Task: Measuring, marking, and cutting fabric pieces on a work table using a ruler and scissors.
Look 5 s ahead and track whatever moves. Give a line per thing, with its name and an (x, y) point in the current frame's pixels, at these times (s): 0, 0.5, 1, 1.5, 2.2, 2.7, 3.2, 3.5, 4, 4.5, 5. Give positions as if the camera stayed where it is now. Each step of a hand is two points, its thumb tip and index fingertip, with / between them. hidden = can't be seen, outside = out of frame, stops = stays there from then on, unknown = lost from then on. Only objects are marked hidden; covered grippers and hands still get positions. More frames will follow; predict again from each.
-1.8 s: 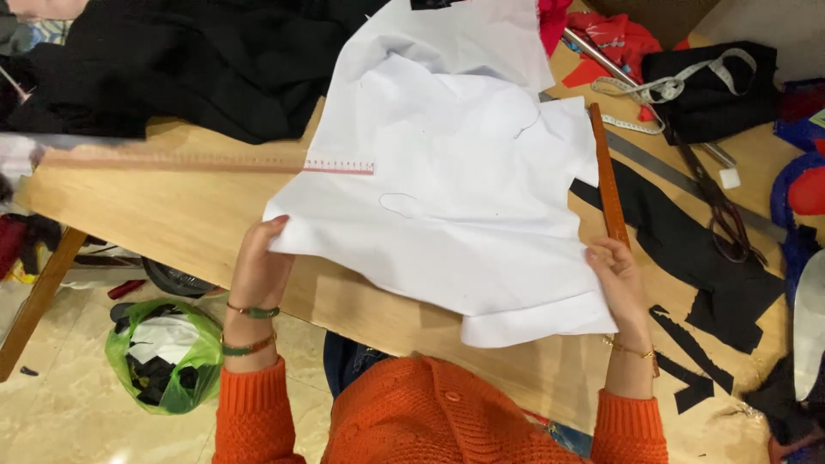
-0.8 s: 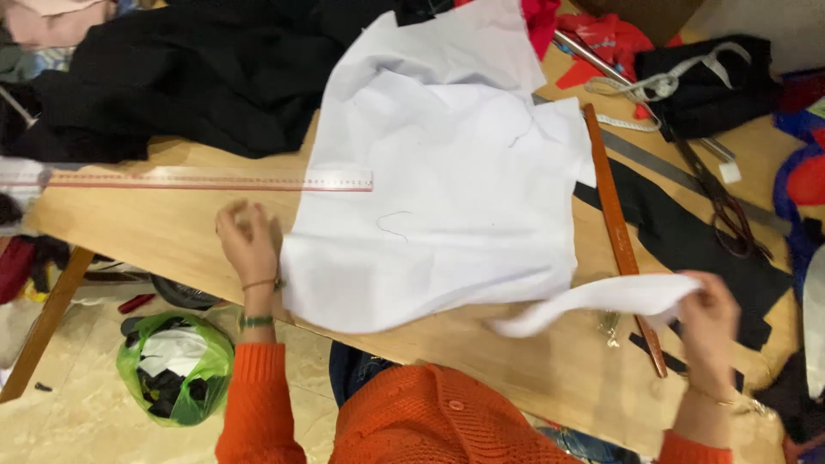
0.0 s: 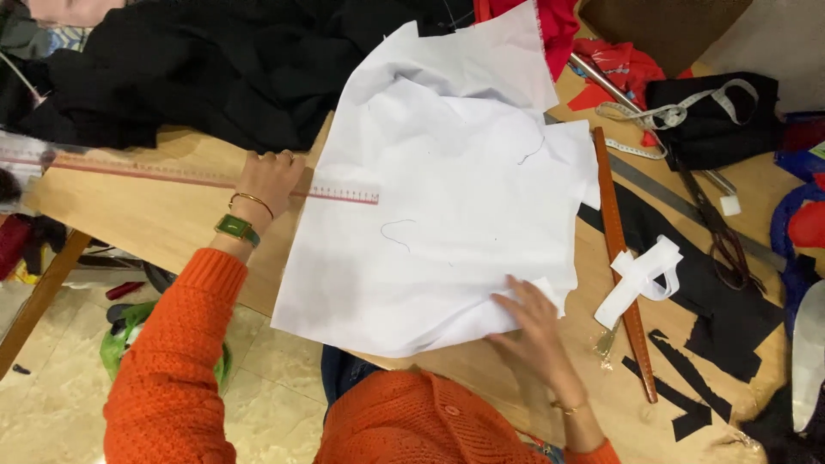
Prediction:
large white fabric piece: (438, 200) (430, 198) (443, 202) (441, 280) (388, 349) (456, 266) (439, 262) (441, 271) (439, 273) (483, 290) (484, 312)
clear plastic ruler with red markings: (200, 175) (192, 118) (181, 174) stops
left hand: (274, 180)/(291, 165) (283, 115)/(284, 70) (307, 270)/(289, 246) (282, 354)/(302, 338) outside (379, 228)/(334, 160) (303, 296)/(296, 292) (293, 306)/(275, 317) (301, 334)/(306, 324) (454, 424)/(451, 410) (446, 364)/(466, 335)
right hand: (488, 338)/(492, 294) (459, 350)/(449, 296) (479, 357)/(484, 355) (567, 440)/(560, 436) outside (578, 226)/(593, 203) (467, 314)/(477, 288) (470, 311)/(478, 285) (406, 342)/(420, 309) (402, 356)/(420, 317) (437, 427)/(460, 394)

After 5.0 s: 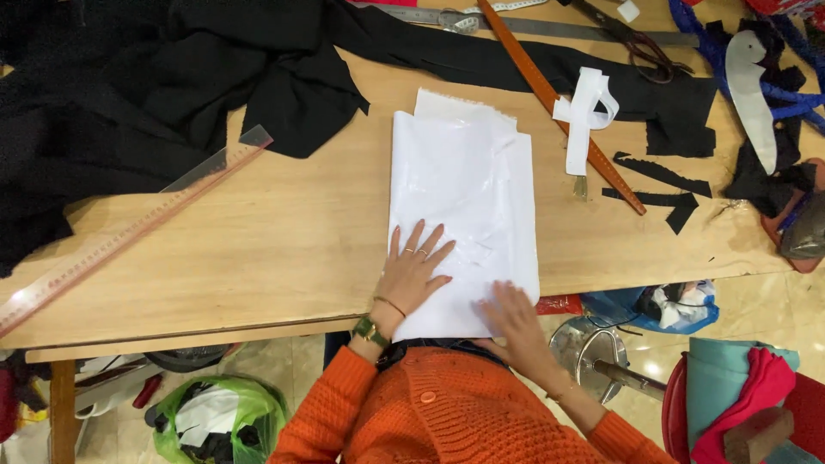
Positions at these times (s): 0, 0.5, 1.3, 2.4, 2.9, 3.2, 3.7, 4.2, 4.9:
large white fabric piece: (464, 219) (462, 229) (466, 198) (429, 168) (412, 164) (359, 235) (340, 306) (337, 396) outside
wooden drawer: (193, 342) (193, 342) (193, 342) (193, 342) (193, 342) (193, 342) (193, 342) (255, 333) (247, 337)
left hand: (454, 279)/(458, 245) (440, 286)/(446, 269) (437, 282)/(417, 234) (419, 240)/(414, 244) (396, 270)/(360, 257) (340, 328)/(311, 300) (291, 390)/(303, 356) (313, 431)/(329, 421) (293, 398)/(306, 389)
right hand: (477, 335)/(480, 297) (498, 309)/(477, 303) (483, 296)/(484, 262) unknown

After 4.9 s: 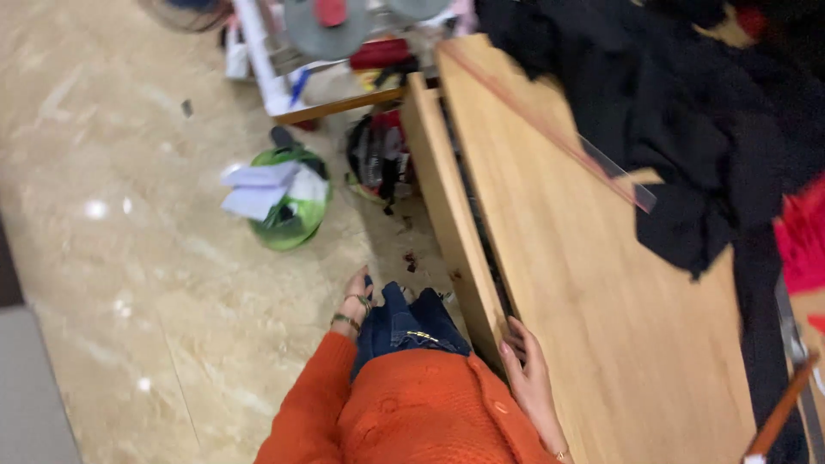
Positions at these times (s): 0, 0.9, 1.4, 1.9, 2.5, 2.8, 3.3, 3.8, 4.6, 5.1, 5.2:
curved wooden ruler: (780, 412) (780, 412) (780, 412) (754, 435) (755, 402) (773, 416) (772, 395) stops
left hand: (365, 265)/(366, 272) (531, 271)/(512, 264) (519, 275)/(493, 278) (533, 300)/(528, 274) (551, 306)/(547, 283) (553, 308)/(552, 295) (551, 303)/(555, 303) (586, 403)/(583, 371) outside outside outside
right hand: (504, 346)/(511, 321) (565, 405)/(573, 383) outside outside outside outside outside outside outside outside outside

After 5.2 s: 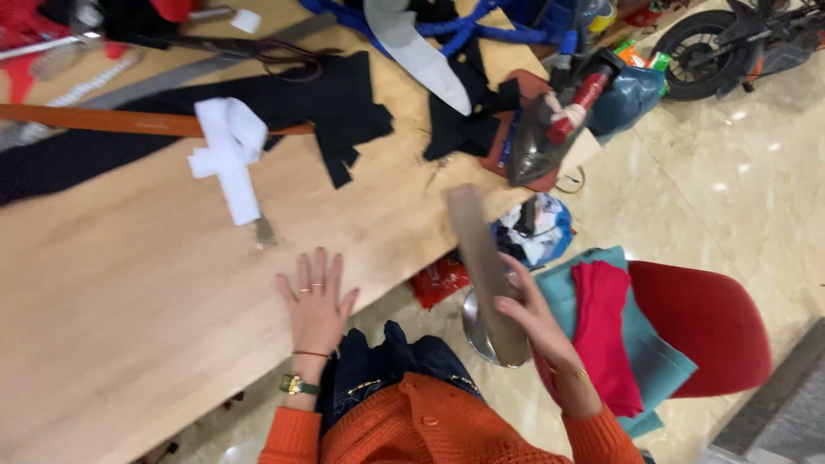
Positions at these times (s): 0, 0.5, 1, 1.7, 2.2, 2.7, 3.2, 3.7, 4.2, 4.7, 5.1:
brown wooden block: (487, 273) (328, 198) (330, 103) (359, 91) stops
small crimson cloth: (603, 335) (603, 335) (603, 335) (603, 335) (603, 335) (603, 335) (593, 329) (598, 329) (703, 307) outside (718, 337)
left hand: (359, 290)/(340, 255) (254, 319)/(229, 288) (248, 305)/(219, 270) (376, 309)/(360, 262) (445, 276)/(444, 233) (472, 296)/(458, 259) (496, 342)/(496, 315) (492, 344)/(495, 324) (487, 340)/(491, 323) (483, 340)/(486, 323) (485, 350)/(488, 332)
right hand: (494, 304)/(501, 255) (351, 227)/(349, 201) (353, 118)/(352, 90) (578, 339)/(610, 334) (630, 383)/(653, 380) (637, 374)/(663, 367) (596, 382)/(604, 392) (604, 373)/(601, 375) (747, 314)/(741, 314) outside (688, 376)/(693, 388)

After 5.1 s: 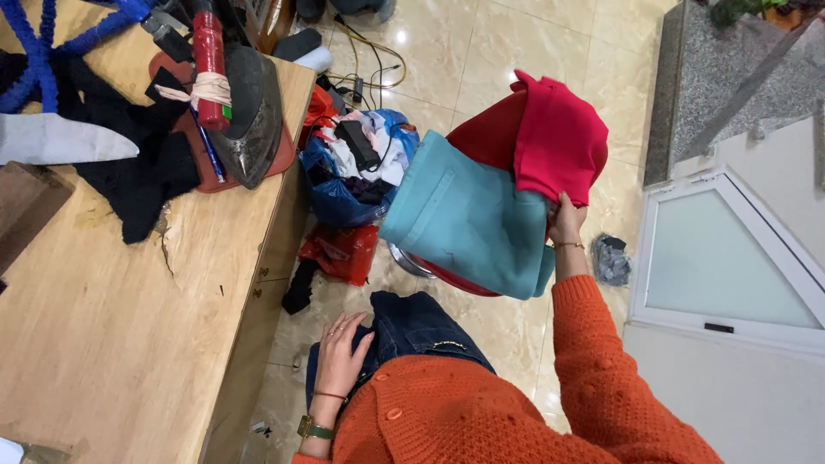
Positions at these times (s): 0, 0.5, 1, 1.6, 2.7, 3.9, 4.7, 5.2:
teal cloth: (467, 219) (467, 218) (452, 247) (441, 261) (349, 367) outside outside outside
left hand: (370, 335)/(366, 314) (373, 332)/(366, 313) (400, 279)/(389, 290) (414, 332)/(407, 325) (360, 462)/outside outside outside outside
right hand: (560, 190)/(569, 197) (519, 227)/(528, 222) (444, 345)/(435, 317) (451, 257)/(475, 220) (377, 397)/(360, 374) outside outside outside

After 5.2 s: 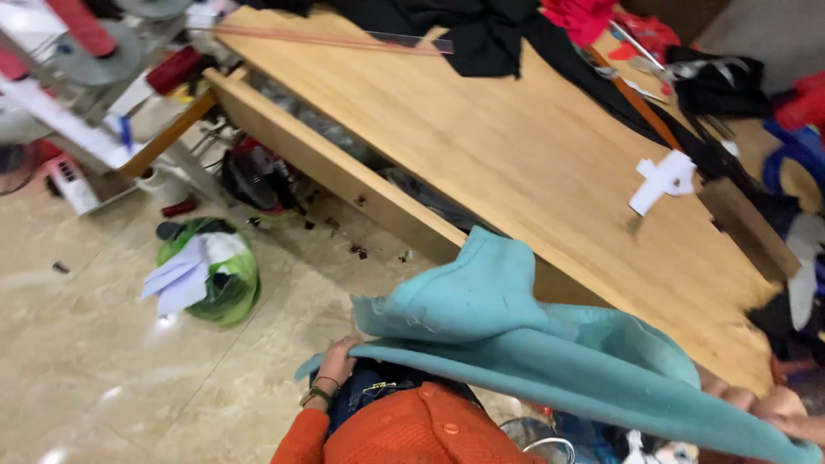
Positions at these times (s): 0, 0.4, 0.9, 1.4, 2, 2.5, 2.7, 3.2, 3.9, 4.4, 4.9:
white fabric strip: (663, 179) (663, 179) (663, 179) (663, 179) (663, 179) (663, 179) (664, 161) (750, 108) (715, 121) stops
teal cloth: (528, 342) (511, 386) (532, 327) (502, 198) (495, 194) (494, 178) (489, 170) (489, 170) (478, 173) (477, 165) (477, 155)
large black fabric: (451, 26) (451, 26) (451, 26) (451, 26) (451, 26) (451, 26) outside outside outside stops
left hand: (354, 358)/(369, 343) (296, 295)/(302, 281) (366, 173)/(359, 187) (439, 83)/(441, 92) (483, 93)/(464, 85) (502, 69)/(495, 46) (494, 70)/(489, 48) (451, 33)/(450, 22) (419, 65)/(428, 52) (437, 48)/(438, 41) (446, 23)/(449, 24)

